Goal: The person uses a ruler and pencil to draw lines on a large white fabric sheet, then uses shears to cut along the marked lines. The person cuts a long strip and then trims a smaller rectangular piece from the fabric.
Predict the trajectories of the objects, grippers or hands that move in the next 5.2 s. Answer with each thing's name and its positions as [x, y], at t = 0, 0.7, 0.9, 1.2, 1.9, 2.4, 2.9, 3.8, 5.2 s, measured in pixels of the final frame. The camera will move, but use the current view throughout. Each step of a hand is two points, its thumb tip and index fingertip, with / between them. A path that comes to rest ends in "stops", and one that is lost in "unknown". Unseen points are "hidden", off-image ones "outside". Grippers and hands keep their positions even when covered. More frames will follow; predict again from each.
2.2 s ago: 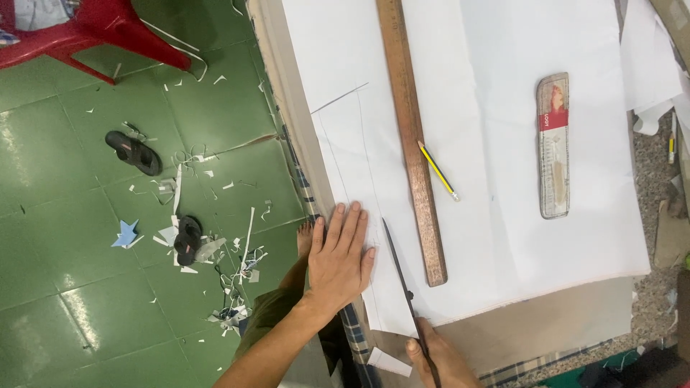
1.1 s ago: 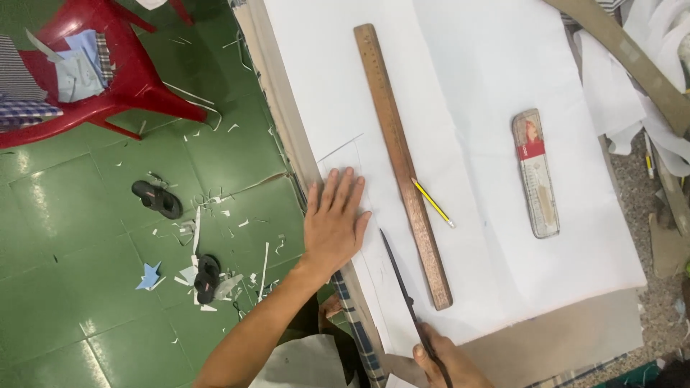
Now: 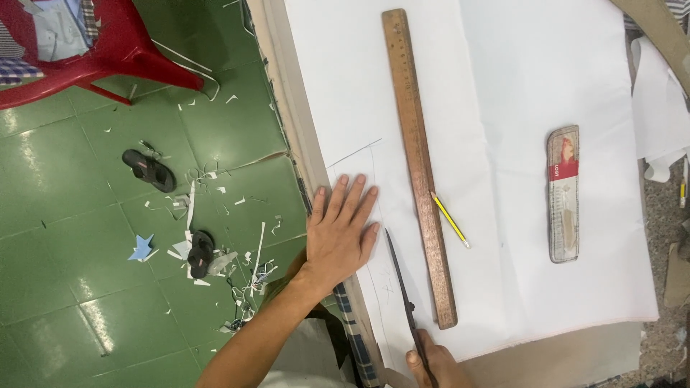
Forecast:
large dark metal shears: [411, 313] [405, 290] [404, 285] [407, 285] [399, 277] [391, 256] [392, 256] [391, 247] [477, 374]
left hand: [379, 223]/[377, 187] [374, 224]/[370, 186] [376, 224]/[370, 185] [376, 223]/[371, 185] [371, 199]/[364, 156] [370, 197]/[363, 156] [371, 198]/[363, 156] [371, 198]/[362, 156] [390, 300]/[383, 294]
right hand: [407, 345]/[408, 342] [400, 320]/[398, 308] [400, 321]/[398, 319] [404, 319]/[404, 317] [394, 310]/[397, 302] [382, 288]/[381, 269] [386, 289]/[382, 285] [384, 276]/[393, 271] outside/[467, 387]

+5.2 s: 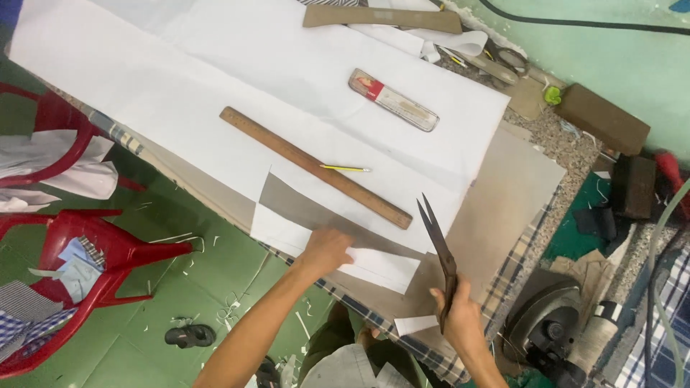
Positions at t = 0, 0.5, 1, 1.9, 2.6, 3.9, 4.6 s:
large dark metal shears: [445, 260] [449, 324] [427, 345] [404, 333] [386, 309] [396, 325] [397, 326]
wide white marked fabric strip: [336, 252] [330, 225] [330, 231] [328, 227] [329, 227] [349, 272] [346, 269]
left hand: [348, 257]/[341, 257] [317, 213]/[292, 197] [347, 278]/[337, 254] [347, 278]/[337, 251] [346, 276]/[333, 250] [344, 267]/[330, 238] [343, 266]/[330, 237]
right hand: [434, 293]/[452, 277] [442, 360]/[445, 348] [459, 371]/[449, 387] [407, 362]/[410, 370] [386, 340]/[388, 339] [391, 351]/[404, 345] [397, 351]/[400, 344]

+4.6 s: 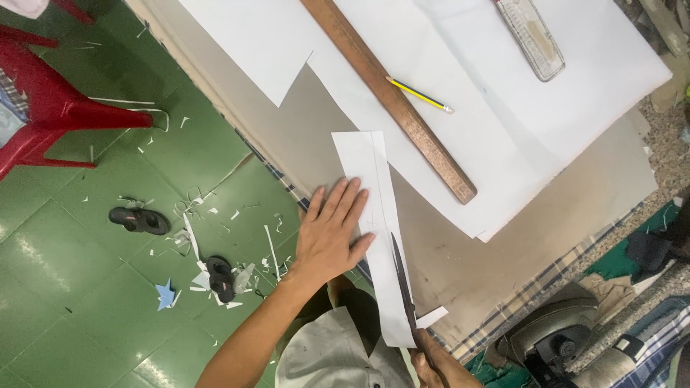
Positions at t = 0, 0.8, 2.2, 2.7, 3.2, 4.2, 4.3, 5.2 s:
large dark metal shears: [410, 309] [408, 311] [398, 271] [396, 291] [397, 290] [393, 265] [393, 265] [483, 294]
wide white marked fabric strip: [377, 237] [378, 235] [376, 240] [376, 260] [375, 257] [372, 245] [372, 246] [364, 218]
left hand: [374, 233]/[366, 188] [378, 236]/[366, 188] [368, 234]/[361, 201] [364, 222]/[362, 184] [364, 221]/[362, 183] [365, 222]/[362, 184] [365, 223]/[362, 184] [359, 230]/[347, 196]
right hand: [413, 346]/[402, 323] [400, 345]/[401, 326] [393, 309]/[394, 316] [390, 328]/[401, 310] [388, 324]/[387, 320] [385, 300]/[388, 302] [385, 300]/[387, 302] [454, 325]/[460, 315]

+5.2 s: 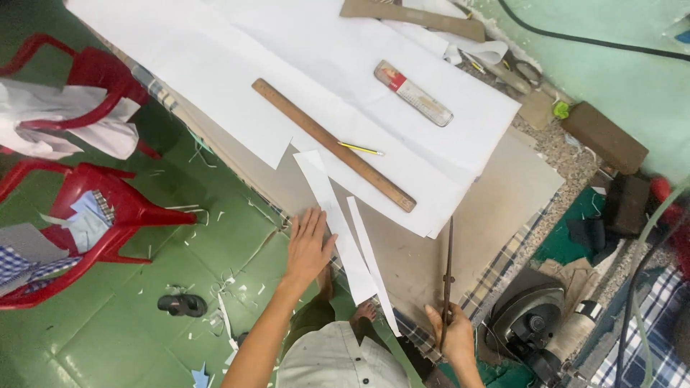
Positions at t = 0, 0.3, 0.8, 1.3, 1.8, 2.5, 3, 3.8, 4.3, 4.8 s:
large dark metal shears: [447, 281] [470, 259] [469, 219] stops
wide white marked fabric strip: [337, 226] [337, 224] [298, 200] [332, 257] [330, 222] [335, 224] stops
thin white fabric strip: [372, 266] [372, 266] [373, 270] outside stops
left hand: [335, 235]/[324, 213] [344, 232]/[328, 199] [287, 188]/[281, 199] [329, 248]/[332, 247] [312, 198]/[317, 200] [323, 257]/[340, 234] [330, 263]/[348, 238] [316, 247]/[333, 219] stops
right hand: [426, 307]/[438, 307] [439, 276]/[461, 281] [349, 246]/[369, 233] [332, 281]/[347, 275] [343, 253]/[342, 241] [332, 265]/[348, 246] [335, 274]/[351, 251] [338, 266]/[351, 251] stops

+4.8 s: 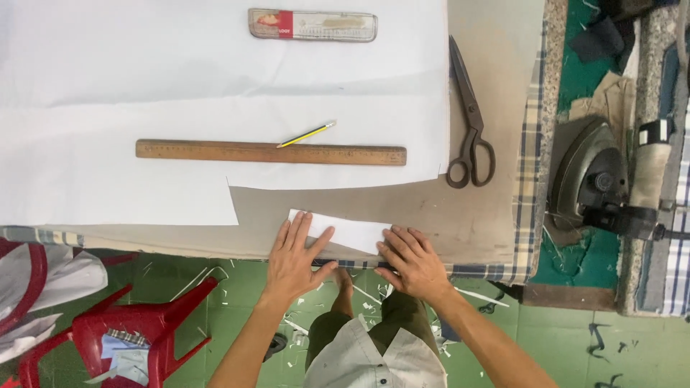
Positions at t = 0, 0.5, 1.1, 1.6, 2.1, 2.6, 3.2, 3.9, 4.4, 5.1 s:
left hand: [338, 262]/[335, 228] [334, 249]/[335, 223] [364, 240]/[338, 220] [361, 237]/[339, 218] [360, 236]/[342, 216] [359, 235]/[341, 216] [363, 235]/[340, 218] [369, 235]/[347, 216] [366, 237]/[345, 218] [362, 237]/[341, 219]
right hand: [376, 268]/[376, 245] [392, 266]/[375, 235] [403, 252]/[375, 238] [406, 251]/[377, 236] [406, 249]/[376, 235] [404, 247]/[376, 235] [403, 247]/[378, 233] [409, 242]/[387, 228] [461, 173]/[459, 138] [501, 178]/[478, 161]

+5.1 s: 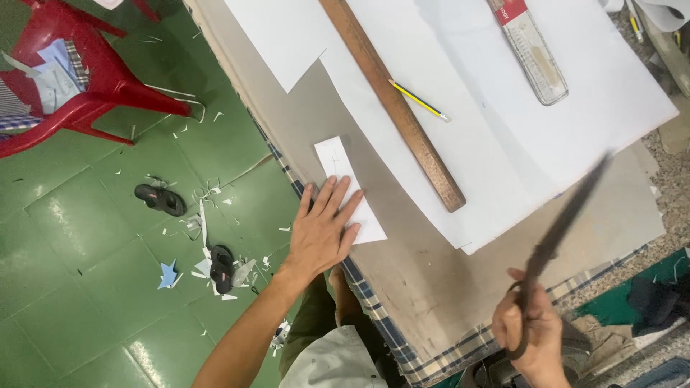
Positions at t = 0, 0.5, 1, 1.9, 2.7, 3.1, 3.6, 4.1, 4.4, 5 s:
large dark metal shears: [541, 257] [440, 299] [434, 319] [419, 299] [420, 300] [419, 300] [422, 302] [410, 279] stops
right hand: [509, 310]/[503, 277] [457, 348]/[445, 329] [450, 368]/[440, 359] [433, 338]/[422, 336] [429, 341]/[426, 339] [427, 342]/[424, 340] [435, 338]/[426, 342] [418, 312]/[411, 316] stops

